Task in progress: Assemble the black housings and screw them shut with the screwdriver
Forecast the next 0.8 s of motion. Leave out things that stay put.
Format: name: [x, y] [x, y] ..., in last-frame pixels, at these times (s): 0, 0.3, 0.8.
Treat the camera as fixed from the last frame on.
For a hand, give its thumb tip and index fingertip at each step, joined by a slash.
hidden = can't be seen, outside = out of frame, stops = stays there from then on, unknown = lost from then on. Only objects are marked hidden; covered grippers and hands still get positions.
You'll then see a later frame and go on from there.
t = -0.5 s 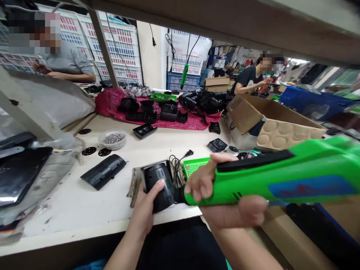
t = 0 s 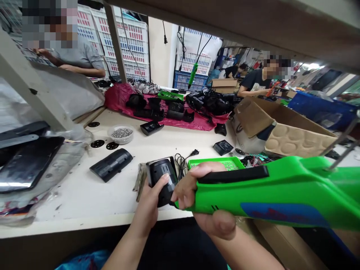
green electric screwdriver: [267, 191] [233, 172] [236, 163]
left hand: [169, 172]/[164, 170] [170, 174]/[165, 171] [174, 177]/[166, 171]
right hand: [224, 229]/[199, 174] [201, 199]/[182, 176] [213, 193]/[189, 174]

